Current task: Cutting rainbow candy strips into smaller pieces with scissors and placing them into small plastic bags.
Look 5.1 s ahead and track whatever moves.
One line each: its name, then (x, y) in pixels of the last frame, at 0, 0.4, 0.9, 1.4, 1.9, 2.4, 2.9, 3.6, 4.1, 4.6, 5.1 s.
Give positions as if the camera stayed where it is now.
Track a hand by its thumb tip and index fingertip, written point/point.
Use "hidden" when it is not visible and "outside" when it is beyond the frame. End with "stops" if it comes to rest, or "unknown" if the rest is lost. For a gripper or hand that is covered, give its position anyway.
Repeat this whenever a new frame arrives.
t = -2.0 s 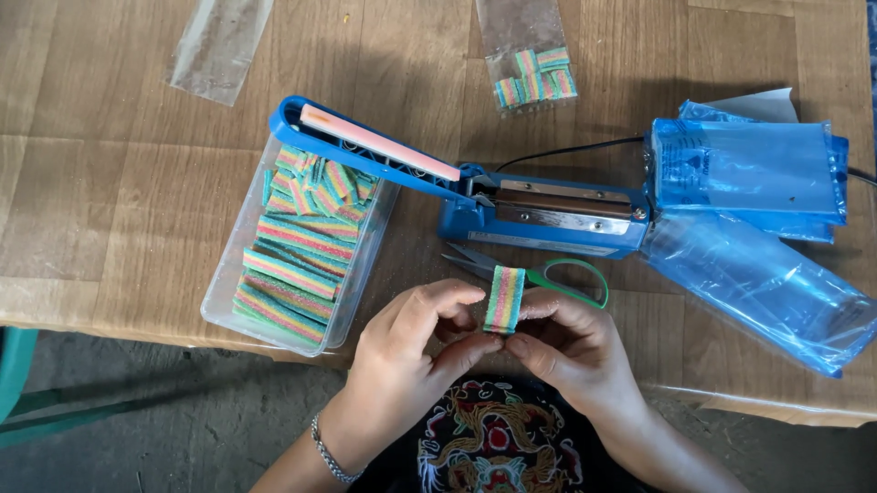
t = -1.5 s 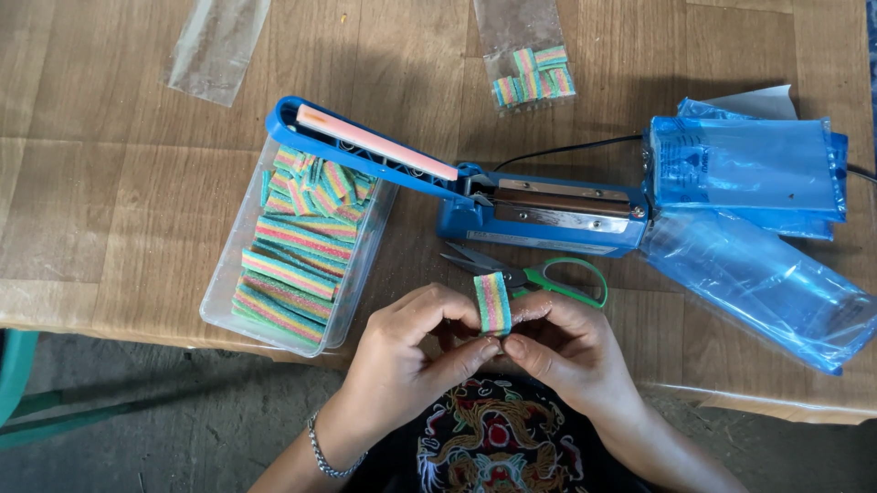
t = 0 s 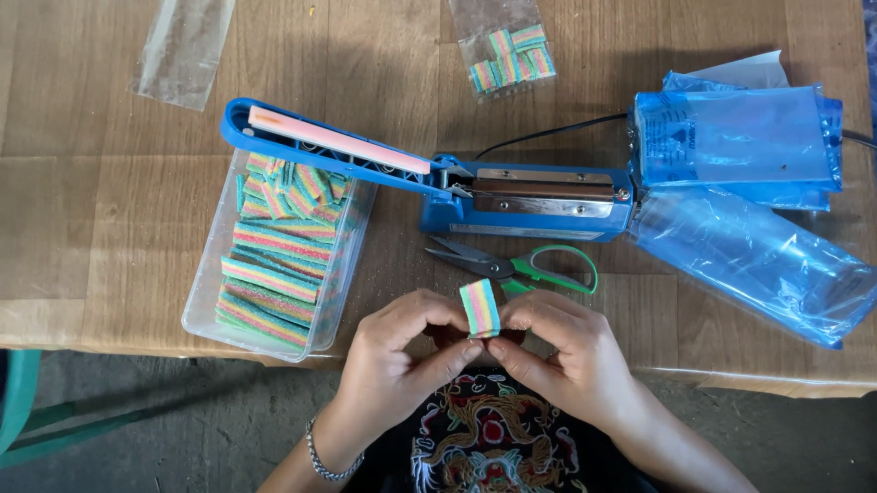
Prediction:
rainbow candy strip: (481, 311) (473, 318) (482, 329) (489, 384) (500, 367) (499, 356) (495, 343) (497, 344) (498, 333) (499, 333) (509, 332)
left hand: (480, 347)/(471, 331) (474, 342)/(468, 331) (455, 338)/(454, 323) (477, 394)/(462, 355) (496, 380)/(476, 357) (506, 377)/(487, 342) (488, 361)/(487, 322) (488, 353)/(487, 326) (497, 356)/(489, 311) (489, 347)/(488, 313) (491, 345)/(501, 325)
right hand: (492, 344)/(493, 326) (508, 342)/(495, 320) (507, 341)/(504, 327) (505, 374)/(485, 352) (505, 362)/(490, 339) (502, 351)/(501, 328) (504, 361)/(502, 323) (503, 358)/(510, 339) (505, 345)/(511, 329) (504, 351)/(503, 324) (504, 350)/(503, 321)

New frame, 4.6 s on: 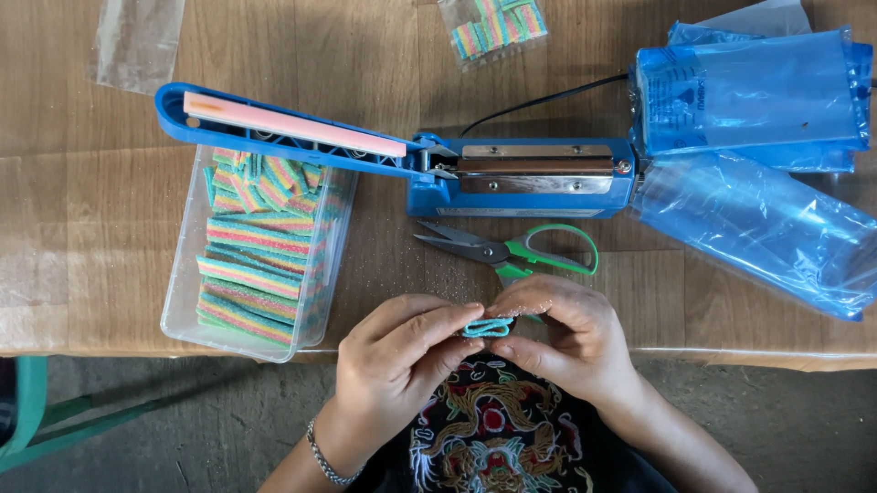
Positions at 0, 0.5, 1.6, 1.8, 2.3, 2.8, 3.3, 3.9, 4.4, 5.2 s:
left hand: (478, 343)/(473, 308) (479, 341)/(488, 321) (478, 340)/(471, 310) (479, 340)/(474, 312) (481, 349)/(463, 303) (483, 336)/(470, 318) (480, 336)/(468, 321) (484, 338)/(479, 312) stops
right hand: (494, 346)/(493, 315) (495, 343)/(492, 312) (495, 343)/(498, 319) (496, 339)/(499, 320) (505, 331)/(508, 310) (502, 337)/(501, 311) (501, 346)/(500, 315) (498, 343)/(498, 317) (505, 337)/(509, 305) (504, 340)/(511, 322)

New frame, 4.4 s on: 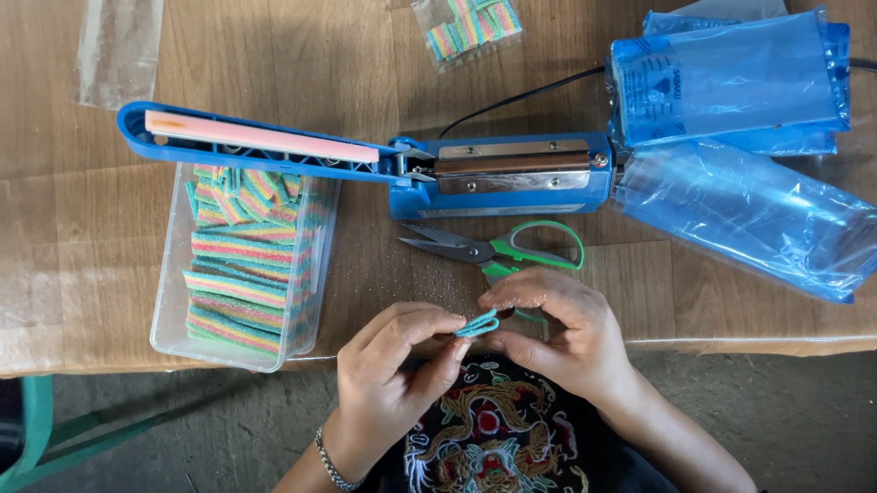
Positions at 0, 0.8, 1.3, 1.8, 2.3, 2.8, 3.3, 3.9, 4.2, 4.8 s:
rainbow candy strip: (478, 325) (476, 327) (484, 324) (483, 330) (487, 331) (491, 327) (482, 328) (482, 328) (464, 322) (411, 295)
left hand: (464, 340)/(458, 319) (467, 340)/(461, 315) (455, 340)/(454, 308) (453, 334)/(467, 317) (461, 331)/(466, 323) (482, 360)/(469, 328) (470, 335)/(453, 329) (482, 353)/(475, 306) (463, 337)/(464, 323) (400, 307)/(413, 296)
right hand: (488, 338)/(491, 305) (487, 341)/(494, 321) (493, 337)/(504, 316) (488, 347)/(495, 321) (491, 342)/(500, 318) (501, 338)/(508, 316) (493, 347)/(500, 323) (490, 339)/(498, 324) (496, 346)/(496, 301) (529, 299)/(546, 252)

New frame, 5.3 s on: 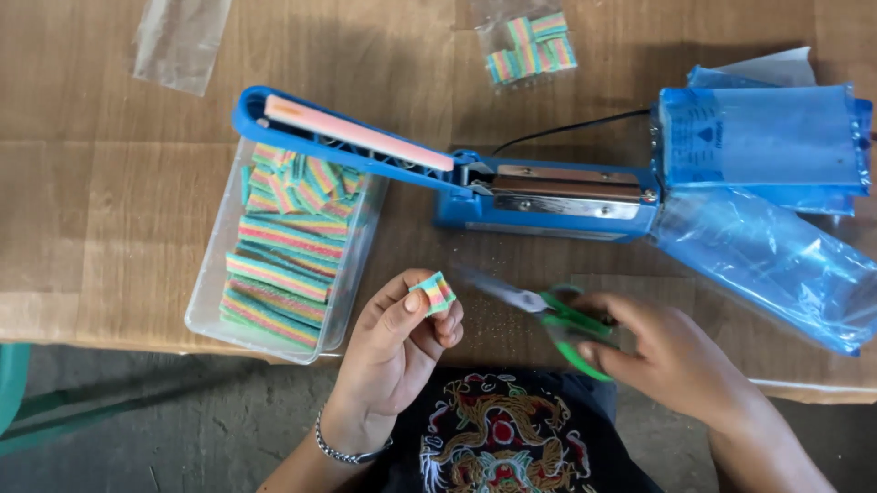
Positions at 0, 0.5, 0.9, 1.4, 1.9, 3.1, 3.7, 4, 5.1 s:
rainbow candy strip: (434, 293) (418, 250) (437, 257) (436, 262) (475, 308) (467, 292) (465, 269) (469, 272) (478, 295)
green-handled scissors: (541, 307) (554, 364) (541, 378) (547, 368) (585, 300) (589, 334) (572, 381) stops
left hand: (418, 298)/(434, 293) (401, 256)/(418, 271) (424, 267)/(439, 259) (425, 274)/(438, 268) (480, 322)/(475, 304) (469, 305)/(474, 298) (459, 275)/(463, 272) (464, 281)/(471, 275) (478, 307)/(479, 296)
right hand: (583, 352)/(566, 316) (608, 403)/(552, 402) (598, 417)/(531, 417) (601, 410)/(532, 414) (524, 368)/(530, 306) (620, 382)/(558, 373) (612, 418)/(550, 428) (611, 414)/(552, 429) (598, 415)/(572, 433)

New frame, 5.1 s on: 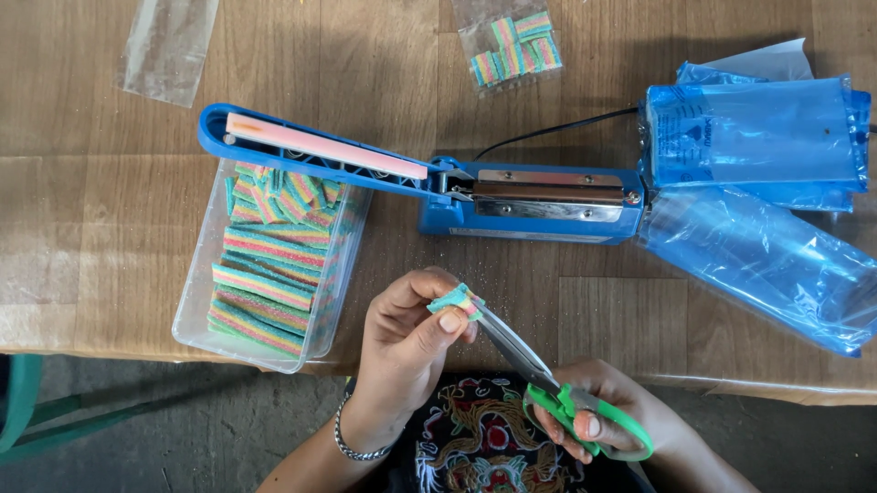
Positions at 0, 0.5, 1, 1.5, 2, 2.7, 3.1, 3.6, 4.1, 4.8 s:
rainbow candy strip: (456, 303) (463, 314) (465, 321) (467, 324) (466, 334) (465, 326) (501, 349) (509, 335) (511, 317) (512, 341)
green-handled scissors: (552, 390) (569, 398) (579, 407) (571, 404) (567, 406) (589, 391) (573, 304) (592, 280) (607, 273) (594, 300)
left hand: (456, 315)/(458, 304) (466, 328)/(466, 314) (465, 333)/(469, 321) (471, 338)/(470, 325) (476, 349)/(472, 338) (468, 338)/(465, 326) (506, 355)/(499, 344) (514, 349)/(500, 327) (516, 335)/(513, 311) (509, 350)/(507, 338)
right hand: (579, 423)/(560, 438) (604, 427)/(569, 450) (631, 441)/(572, 463) (611, 439)/(557, 456) (607, 441)/(579, 457) (635, 441)/(584, 443) (529, 363)/(521, 330) (533, 340)/(529, 313) (540, 326)/(533, 309) (530, 356)/(529, 329)

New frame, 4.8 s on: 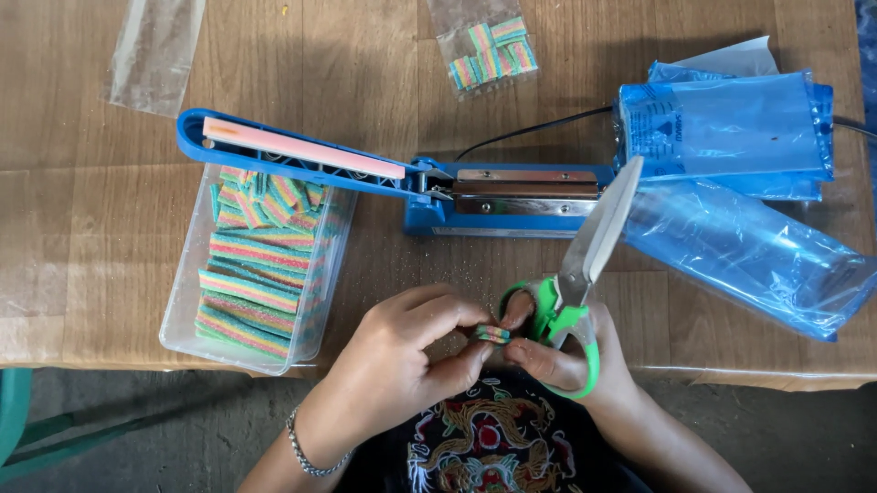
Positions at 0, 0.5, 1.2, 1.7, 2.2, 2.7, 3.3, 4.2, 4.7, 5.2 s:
rainbow candy strip: (492, 334) (485, 334) (497, 317) (498, 340) (502, 336) (444, 287) (458, 317) (467, 336) (472, 344) (478, 356)
green-handled scissors: (570, 292) (558, 297) (580, 273) (580, 308) (587, 299) (569, 380) (566, 397) (562, 404) (571, 410) (577, 418)
left hand: (489, 343)/(486, 331) (476, 347)/(477, 326) (498, 331)/(494, 315) (491, 352)/(505, 336) (498, 353)/(501, 337) (437, 300)/(446, 295) (456, 333)/(455, 313) (469, 353)/(468, 332) (472, 358)/(470, 346) (477, 373)/(478, 350)
right hand: (510, 349)/(510, 323) (499, 353)/(498, 324) (518, 330)/(520, 300) (504, 369)/(498, 315) (517, 360)/(502, 314) (612, 411)/(549, 435) (601, 426)/(553, 451) (584, 442)/(562, 452) (611, 445)/(567, 460) (619, 444)/(567, 466)

